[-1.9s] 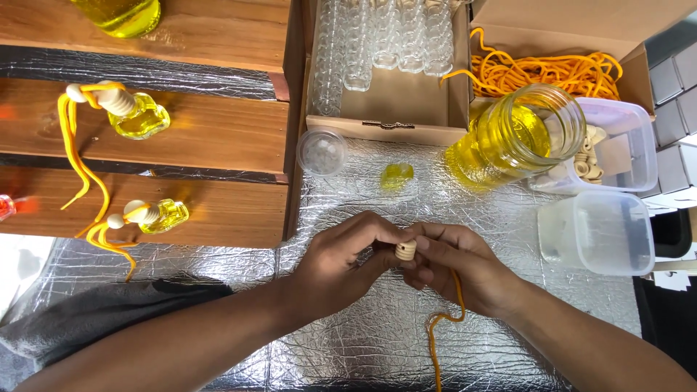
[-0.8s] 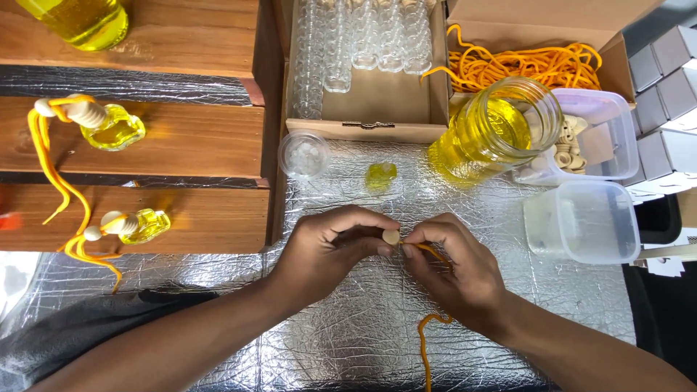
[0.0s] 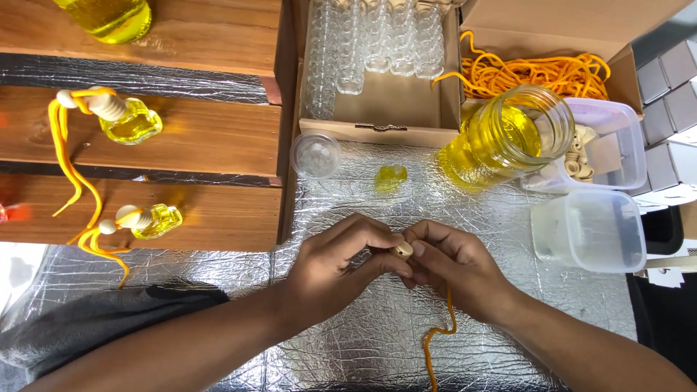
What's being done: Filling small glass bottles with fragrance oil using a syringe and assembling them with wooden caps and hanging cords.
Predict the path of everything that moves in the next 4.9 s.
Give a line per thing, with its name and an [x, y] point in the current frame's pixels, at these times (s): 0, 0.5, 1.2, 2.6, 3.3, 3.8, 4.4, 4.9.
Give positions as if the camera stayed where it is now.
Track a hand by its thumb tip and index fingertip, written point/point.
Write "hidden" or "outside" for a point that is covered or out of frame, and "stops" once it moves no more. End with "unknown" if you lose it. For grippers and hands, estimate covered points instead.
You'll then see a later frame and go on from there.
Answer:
ribbed wooden bottle cap: [403, 250] [406, 252] [398, 240] [401, 237] [408, 235] [412, 241] [412, 239] [416, 237]
orange hanging cord: [446, 327] [447, 325] [436, 321] [444, 328] [431, 312] [435, 315] [430, 311] [427, 305]
left hand: [406, 266]/[403, 249] [404, 266]/[400, 252] [402, 262]/[395, 245] [394, 233]/[397, 230] [381, 223]/[388, 217] [402, 241]/[399, 238] [397, 237]/[394, 236] [394, 239]/[393, 236]
right hand: [413, 248]/[400, 254] [418, 253]/[396, 245] [417, 247]/[403, 234] [410, 247]/[402, 231] [415, 247]/[409, 227] [409, 254]/[410, 230] [415, 247]/[413, 227] [416, 251]/[416, 225]

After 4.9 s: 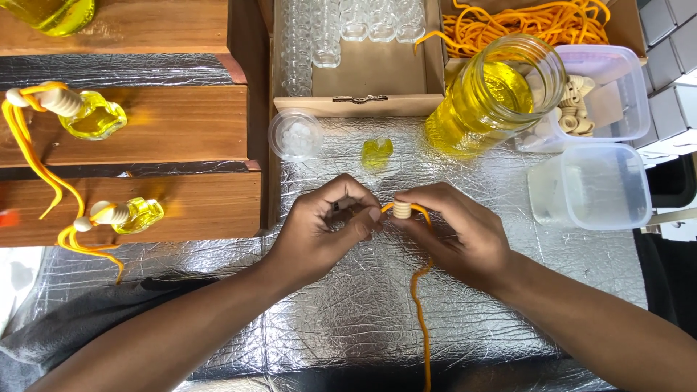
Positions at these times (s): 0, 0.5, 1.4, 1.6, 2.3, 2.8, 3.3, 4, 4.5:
ribbed wooden bottle cap: [402, 209] [395, 216] [418, 199] [422, 190] [393, 204] [393, 203] [392, 204] [397, 192] [391, 203]
orange hanging cord: [416, 278] [418, 285] [425, 271] [428, 258] [415, 262] [420, 255] [413, 249] [421, 243] [419, 221]
left hand: [378, 213]/[378, 210] [388, 218]/[383, 220] [378, 212]/[381, 219] [383, 224]/[383, 231] [377, 210]/[375, 215] [376, 208]/[377, 215] [379, 202]/[381, 207] [375, 210]/[374, 215] [376, 204]/[380, 205]
right hand: [404, 224]/[399, 197] [401, 222]/[391, 204] [417, 205]/[418, 180] [423, 194]/[422, 169] [400, 214]/[391, 192] [399, 212]/[390, 191] [397, 213]/[389, 192] [400, 207]/[395, 184] [398, 213]/[391, 189]

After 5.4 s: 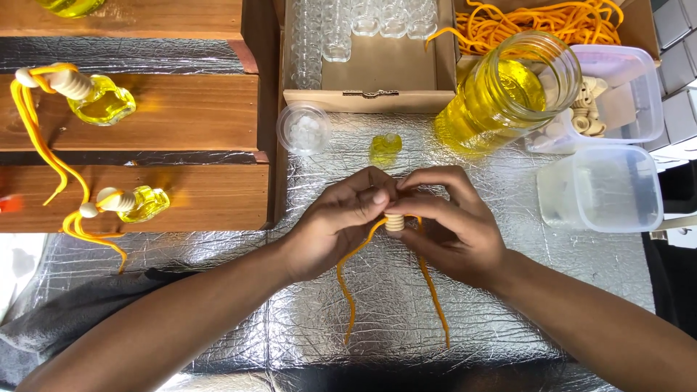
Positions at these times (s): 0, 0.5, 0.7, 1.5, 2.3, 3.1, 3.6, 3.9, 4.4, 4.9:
ribbed wooden bottle cap: [394, 221] [396, 205] [398, 211] [430, 169] [432, 160] [431, 163] [414, 195] [403, 207] stops
orange hanging cord: [418, 250] [408, 246] [401, 241] [417, 233] [420, 241] [420, 246] [414, 267] [410, 266] stops
left hand: [385, 198]/[400, 192] [395, 201]/[396, 182] [394, 206]/[390, 181] [424, 256]/[419, 244] [424, 295]/[432, 290] [420, 315]/[426, 310] [398, 228]/[393, 207] [392, 215]/[389, 211] stops
right hand: [396, 226]/[392, 204] [401, 221]/[396, 191] [404, 212]/[387, 195] [437, 169]/[424, 153] [446, 155]/[439, 145] [440, 157]/[433, 146] [422, 201]/[417, 185] [400, 232]/[402, 198] [403, 229]/[404, 202] [404, 225]/[405, 199]

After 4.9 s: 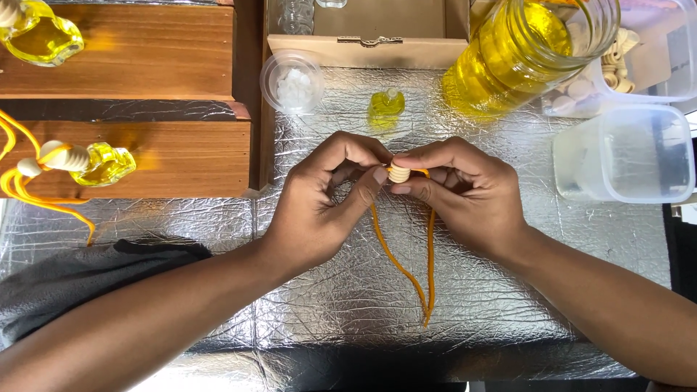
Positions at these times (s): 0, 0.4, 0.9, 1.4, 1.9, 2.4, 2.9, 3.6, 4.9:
ribbed wooden bottle cap: [399, 172] [402, 169] [401, 168] [400, 187] [406, 169] [409, 162] [427, 134] [429, 133] [432, 120]
orange hanging cord: [405, 236] [403, 234] [400, 231] [401, 243] [403, 242] [390, 244] [414, 225] [423, 226] [421, 216]
left hand: [383, 175]/[383, 175] [381, 176]/[377, 173] [368, 165]/[374, 160] [385, 186]/[381, 182] [393, 189]/[378, 186] [402, 198]/[395, 189] [406, 218]/[405, 214] [401, 277]/[437, 281] [409, 308]/[424, 306]
right hand: [402, 192]/[403, 163] [403, 189]/[405, 160] [399, 194]/[405, 158] [391, 205]/[400, 173] [399, 195]/[407, 159] [411, 179]/[415, 149] [425, 153]/[435, 122] [426, 152]/[437, 124] [434, 136]/[437, 105]

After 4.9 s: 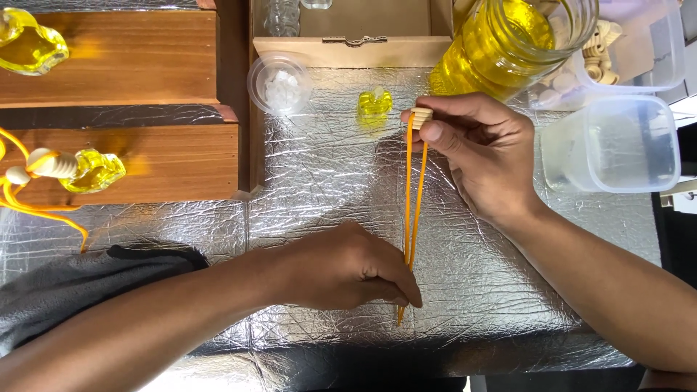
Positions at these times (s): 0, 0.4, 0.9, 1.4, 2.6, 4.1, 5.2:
orange hanging cord: [413, 213] [411, 210] [411, 210] [409, 215] [375, 201] [377, 207] [371, 215]
left hand: [403, 305]/[418, 303] [404, 304]/[417, 302] [392, 304]/[414, 306] [393, 306]/[417, 315] [379, 198]/[383, 194] [383, 188]/[383, 180] [381, 191]/[387, 187]
right hand: [423, 133]/[425, 103] [427, 130]/[431, 100] [429, 126]/[435, 100] [424, 137]/[430, 106] [384, 198]/[382, 183] [387, 197]/[386, 197] [397, 197]/[391, 174]

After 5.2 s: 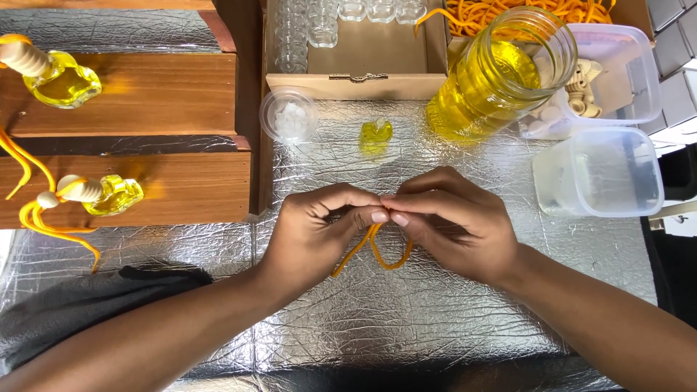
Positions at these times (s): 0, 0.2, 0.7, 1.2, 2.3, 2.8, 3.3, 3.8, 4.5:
orange hanging cord: [374, 237] [373, 240] [400, 249] [398, 247] [403, 238] [398, 232] [399, 234] [399, 235] [391, 241]
small wooden bead: hidden hidden hidden hidden hidden hidden hidden [611, 98] [396, 213]
left hand: [383, 214]/[389, 211] [377, 217]/[386, 216] [394, 234]/[397, 219] [388, 227]/[395, 214] [390, 216]/[398, 215] [388, 214]/[392, 211] [388, 216]/[395, 212] [390, 215]/[397, 211] [382, 218]/[390, 203]
right hand: [398, 220]/[392, 199] [399, 221]/[391, 207] [408, 217]/[407, 209] [411, 218]/[405, 198] [601, 66]/[612, 81] [606, 78]/[621, 101] [616, 85]/[610, 105] [614, 118]/[615, 105] [398, 224]/[397, 210]

